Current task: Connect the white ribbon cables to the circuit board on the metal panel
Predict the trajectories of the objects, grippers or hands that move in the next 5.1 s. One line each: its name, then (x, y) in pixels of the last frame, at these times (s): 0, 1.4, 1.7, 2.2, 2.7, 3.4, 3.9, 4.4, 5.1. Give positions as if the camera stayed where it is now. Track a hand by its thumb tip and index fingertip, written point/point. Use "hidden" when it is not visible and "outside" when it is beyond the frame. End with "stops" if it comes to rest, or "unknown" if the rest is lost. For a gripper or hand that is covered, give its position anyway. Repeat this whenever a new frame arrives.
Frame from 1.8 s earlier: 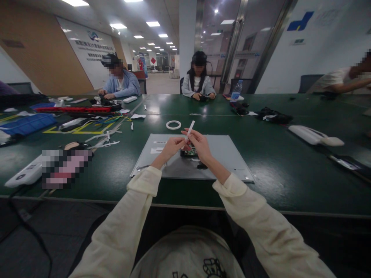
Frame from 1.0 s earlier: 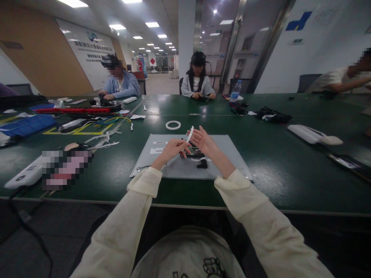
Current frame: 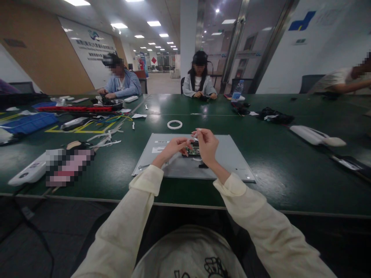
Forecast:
left hand: (191, 143)/(193, 144) (193, 145)/(194, 150) (194, 145)/(196, 145) (194, 146)/(197, 150) (195, 147)/(198, 151) (197, 151)/(200, 148) (191, 142)/(197, 152) (193, 144)/(194, 150) (191, 145)/(191, 151)
right hand: (199, 132)/(197, 130) (195, 134)/(198, 122) (196, 135)/(198, 123) (198, 133)/(202, 120) (199, 132)/(194, 129) (199, 133)/(195, 129) (200, 133)/(196, 129) (202, 132)/(199, 126) (200, 131)/(199, 126)

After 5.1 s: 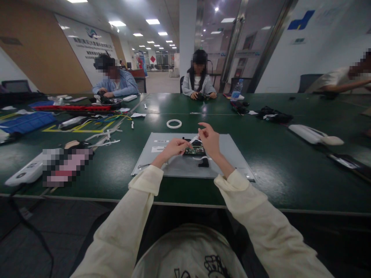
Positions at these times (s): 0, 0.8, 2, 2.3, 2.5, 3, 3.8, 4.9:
white tape strip: (194, 139) (189, 139) (179, 136) (177, 138) (177, 138) (176, 139) (176, 138) (179, 137)
left hand: (191, 144)/(191, 150) (187, 139)/(183, 148) (174, 128)/(177, 131) (173, 130)/(176, 132) (174, 131)/(176, 131) (171, 128)/(174, 129) (173, 128)/(173, 125) (181, 134)/(183, 135)
right hand: (200, 130)/(199, 125) (193, 134)/(194, 144) (185, 140)/(187, 149) (181, 143)/(185, 154) (181, 144)/(185, 155) (179, 146)/(184, 158) (177, 146)/(173, 151) (179, 143)/(177, 148)

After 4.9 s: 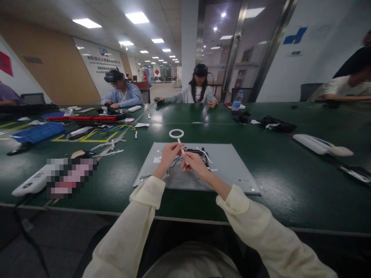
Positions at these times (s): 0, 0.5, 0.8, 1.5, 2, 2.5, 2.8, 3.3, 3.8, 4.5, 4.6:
white tape strip: (181, 148) (181, 151) (179, 150) (174, 153) (176, 160) (176, 162) (175, 164) (174, 161) stops
left hand: (183, 145)/(185, 145) (180, 143)/(182, 143) (179, 142)/(181, 143) (171, 140)/(174, 143) (178, 146)/(179, 149) (178, 156)/(179, 151) stops
right hand: (181, 154)/(179, 159) (180, 156)/(175, 158) (179, 157)/(173, 159) (174, 169)/(167, 172) (169, 192)/(161, 194) (168, 195)/(161, 196) (168, 190)/(161, 191) (174, 176)/(171, 175) (173, 179)/(171, 177) stops

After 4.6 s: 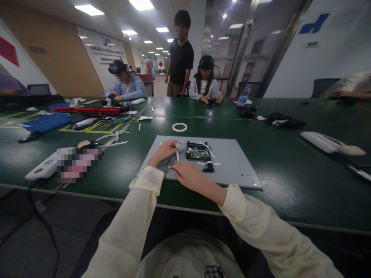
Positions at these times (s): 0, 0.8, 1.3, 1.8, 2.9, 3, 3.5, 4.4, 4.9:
white tape strip: (177, 154) (178, 155) (178, 156) (178, 156) (178, 150) (179, 148) (201, 141) (238, 135) hidden
gray metal panel: (198, 161) (198, 161) (198, 161) (198, 161) (197, 160) (200, 159) (222, 156) (253, 150) (268, 149)
circuit board in black frame with cables: (198, 151) (198, 151) (198, 151) (198, 151) (198, 151) (200, 150) (222, 147) (256, 148) (275, 152)
white tape roll: (180, 127) (180, 127) (180, 127) (180, 127) (180, 127) (180, 127) (180, 127) (175, 117) (164, 124)
white tape strip: (208, 162) (208, 162) (208, 162) (208, 162) (208, 162) (209, 160) (229, 158) (259, 166) hidden
left hand: (179, 149)/(180, 144) (180, 149)/(181, 146) (180, 149)/(179, 147) (180, 149)/(178, 147) (172, 141)/(170, 141) (171, 140)/(169, 140) (171, 137)/(172, 136) (178, 123)/(178, 123) (171, 130)/(172, 127)
right hand: (176, 172)/(172, 169) (176, 173)/(172, 170) (176, 173)/(172, 169) (176, 172)/(172, 170) (171, 177)/(170, 163) (173, 172)/(172, 157) (191, 157)/(190, 148) (219, 144)/(220, 139) (239, 139)/(243, 137)

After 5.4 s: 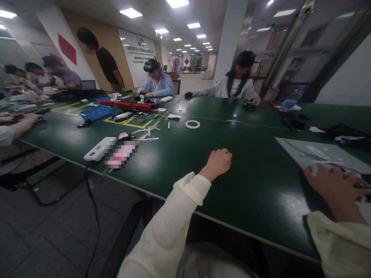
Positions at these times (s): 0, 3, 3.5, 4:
circuit board in black frame with cables: (351, 178) hidden hidden (254, 158)
left hand: (231, 159)/(231, 160) (228, 160)/(230, 161) (228, 160)/(230, 161) (233, 151)/(234, 142)

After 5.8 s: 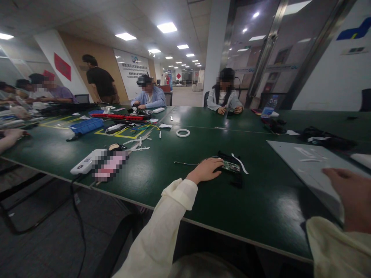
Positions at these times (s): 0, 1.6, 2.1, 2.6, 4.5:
white tape strip: (309, 160) hidden hidden (211, 163) (209, 160)
left hand: (221, 173)/(226, 165) (222, 172)/(226, 164) (221, 172)/(226, 164) (219, 171)/(222, 168) (219, 172)/(218, 163)

